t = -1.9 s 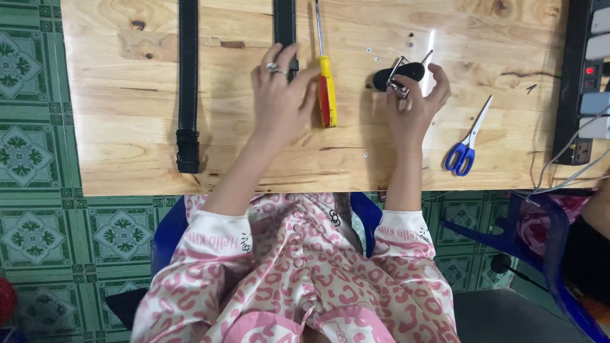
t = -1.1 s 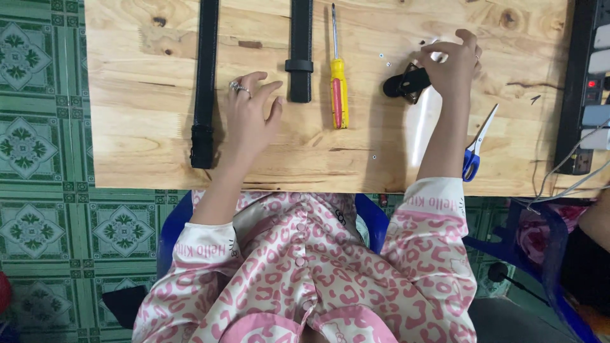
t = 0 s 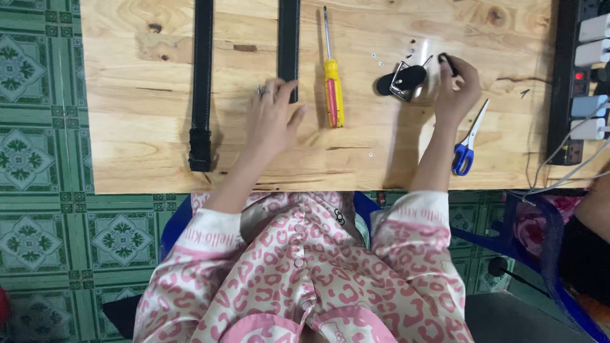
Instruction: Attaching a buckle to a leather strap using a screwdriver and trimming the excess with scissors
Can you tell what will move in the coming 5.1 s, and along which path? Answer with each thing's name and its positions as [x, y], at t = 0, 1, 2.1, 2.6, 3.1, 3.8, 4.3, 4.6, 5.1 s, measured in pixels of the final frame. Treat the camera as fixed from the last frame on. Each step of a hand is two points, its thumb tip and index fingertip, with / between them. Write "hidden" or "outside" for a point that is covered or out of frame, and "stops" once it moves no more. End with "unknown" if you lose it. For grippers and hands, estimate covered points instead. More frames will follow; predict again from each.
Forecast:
yellow and red screwdriver: [332, 75] [332, 75] [373, 79] [359, 77] stops
black keeper loop: [448, 65] [435, 64] stops
black clamp buckle: [199, 151] [199, 151] [199, 151] [201, 141] [248, 142] [279, 96] [285, 105] [281, 100] [277, 101]
narrow black leather strap: [202, 65] [202, 65] [202, 65] [204, 67] [243, 65] [260, 15] [262, 12] [262, 15] [258, 22]
wide black leather strap: [288, 50] [296, 52] [310, 85] [313, 69] stops
left hand: [305, 106]/[295, 83] [317, 109]/[300, 86] [311, 152]/[296, 140] [221, 132]/[187, 122] [259, 150]/[239, 128] [278, 86]/[271, 74] [282, 81]/[283, 73] [279, 84]/[285, 63] [269, 81]/[283, 57]
right hand: [446, 64]/[448, 57] [474, 70]/[472, 64] [379, 117]/[374, 95] [355, 113]/[352, 94] [345, 114]/[353, 99] [283, 90]/[283, 67] [283, 83]/[285, 66] [289, 79]/[288, 63] [465, 142]/[473, 146]

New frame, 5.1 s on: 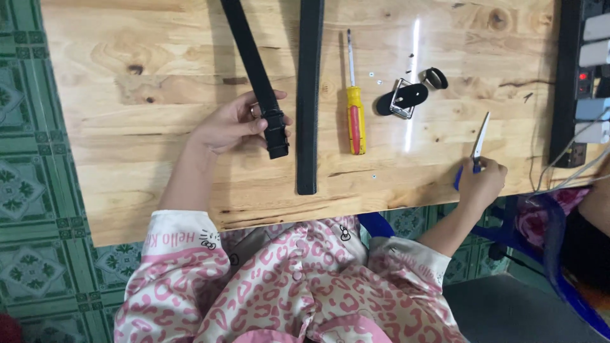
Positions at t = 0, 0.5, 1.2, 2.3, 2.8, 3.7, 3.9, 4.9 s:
blue-handled scissors: [476, 155] [400, 169] [297, 177] [289, 171] [287, 169] [290, 172] [295, 169] [286, 168]
narrow black leather strap: [250, 55] [246, 55] [243, 57] [237, 57] [238, 59] [229, 60] stops
left hand: [268, 127]/[281, 96] [262, 128]/[274, 96] [258, 122]/[267, 91] [255, 119]/[265, 91] [253, 121]/[263, 97] [256, 119]/[257, 95] stops
right hand: [470, 157]/[479, 160] [392, 159]/[406, 145] [294, 185]/[293, 164] [284, 172]/[283, 152] [284, 174]/[284, 156] [287, 176]/[286, 156] [293, 177]/[289, 157] [282, 171]/[283, 151]

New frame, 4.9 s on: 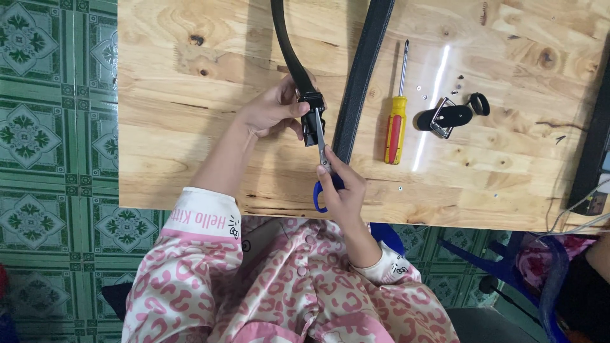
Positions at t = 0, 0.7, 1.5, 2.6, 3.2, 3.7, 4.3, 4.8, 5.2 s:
right hand: [321, 166]/[327, 146] [324, 167]/[329, 148] [324, 164]/[328, 144] [326, 171]/[328, 149] [330, 168]/[330, 148] [317, 160]/[323, 141] [318, 159]/[325, 141] [335, 164]/[335, 143] [328, 161]/[328, 143]

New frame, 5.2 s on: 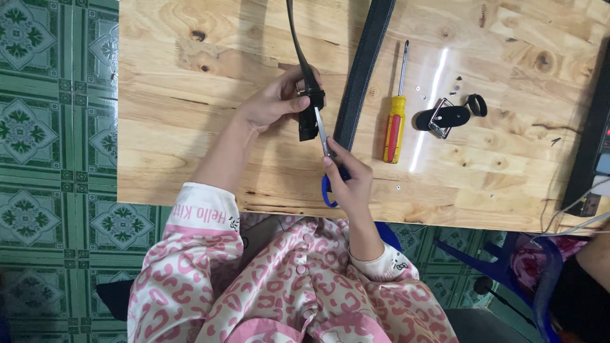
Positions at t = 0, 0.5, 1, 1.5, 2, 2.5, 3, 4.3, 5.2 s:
blue-handled scissors: [327, 155] [329, 158] [327, 158] [323, 157] [319, 155] [442, 44] [425, 42] stops
narrow black leather strap: [297, 46] [299, 47] [296, 47] [293, 45] [290, 44] [294, 37] [296, 28] [308, 36] [311, 38]
left hand: [312, 101]/[320, 78] [308, 94]/[318, 82] [306, 97]/[315, 83] [301, 96]/[310, 83] [301, 96]/[309, 82] [307, 93]/[313, 84] [311, 93]/[319, 78] [321, 105]/[335, 77] [317, 116]/[326, 93]
right hand: [327, 158]/[328, 140] [328, 162]/[328, 144] [327, 164]/[329, 145] [324, 162]/[327, 144] [317, 161]/[324, 143] [429, 46]/[449, 21] [339, 78]/[343, 61] [326, 90]/[324, 96] [329, 86]/[332, 85]

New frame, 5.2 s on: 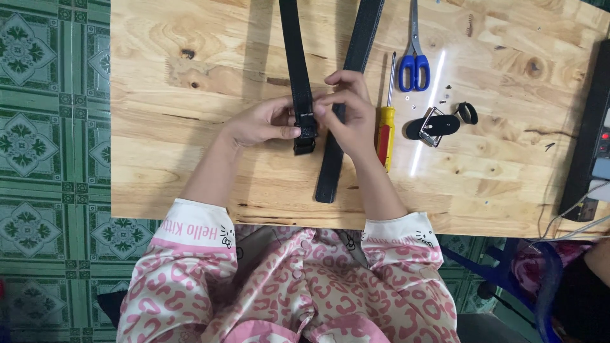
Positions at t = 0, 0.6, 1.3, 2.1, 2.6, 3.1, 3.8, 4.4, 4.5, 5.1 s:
black clamp buckle: [305, 134] [307, 144] [288, 151] [287, 163] [292, 168] [304, 176] [320, 186] [223, 111] [216, 83] [210, 56]
narrow black leather strap: [295, 57] [299, 60] [290, 64] [301, 74] [302, 73] [311, 81] [307, 77] [304, 74] [303, 72] [302, 66]
left hand: [304, 132]/[313, 110] [305, 135]/[317, 117] [300, 135]/[297, 137] [279, 143]/[289, 140] [293, 151]/[300, 144] [315, 171]/[313, 157] [338, 191]/[329, 172] [223, 76]/[225, 92] [233, 64]/[216, 84] [233, 45]/[202, 20]
right hand: [314, 103]/[318, 102] [306, 108]/[316, 82] [295, 109]/[296, 114] [307, 102]/[310, 110] [310, 99]/[312, 104] [314, 103]/[319, 113] [313, 101]/[316, 107] [311, 101]/[316, 110] stops

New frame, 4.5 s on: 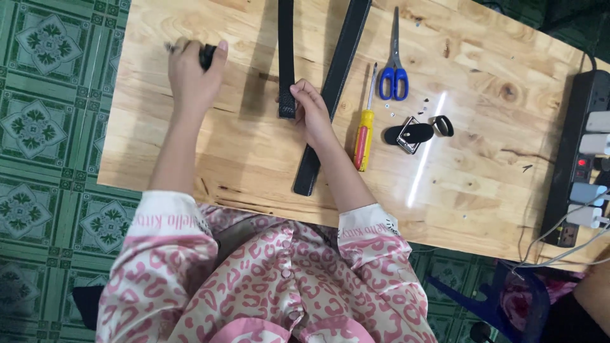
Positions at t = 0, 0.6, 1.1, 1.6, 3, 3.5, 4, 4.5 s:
black clamp buckle: [207, 57] [207, 39] [200, 45] stops
narrow black leather strap: [286, 59] [285, 52] [283, 31] [282, 35] [278, 62] [267, 61] [267, 52] [262, 60]
left hand: [224, 44]/[209, 63] [229, 33]/[204, 9] [284, 51]/[290, 28] [259, 35]/[294, 37] [263, 52]/[298, 57] [252, 44]/[293, 47] [274, 63]/[285, 55] [267, 57]/[247, 55]
right hand: [291, 86]/[296, 96] [290, 85]/[297, 97] [282, 97]/[286, 95] [272, 132]/[272, 109] [288, 117]/[276, 111] [291, 124]/[295, 120] [300, 118]/[301, 116] [301, 108]/[302, 111]

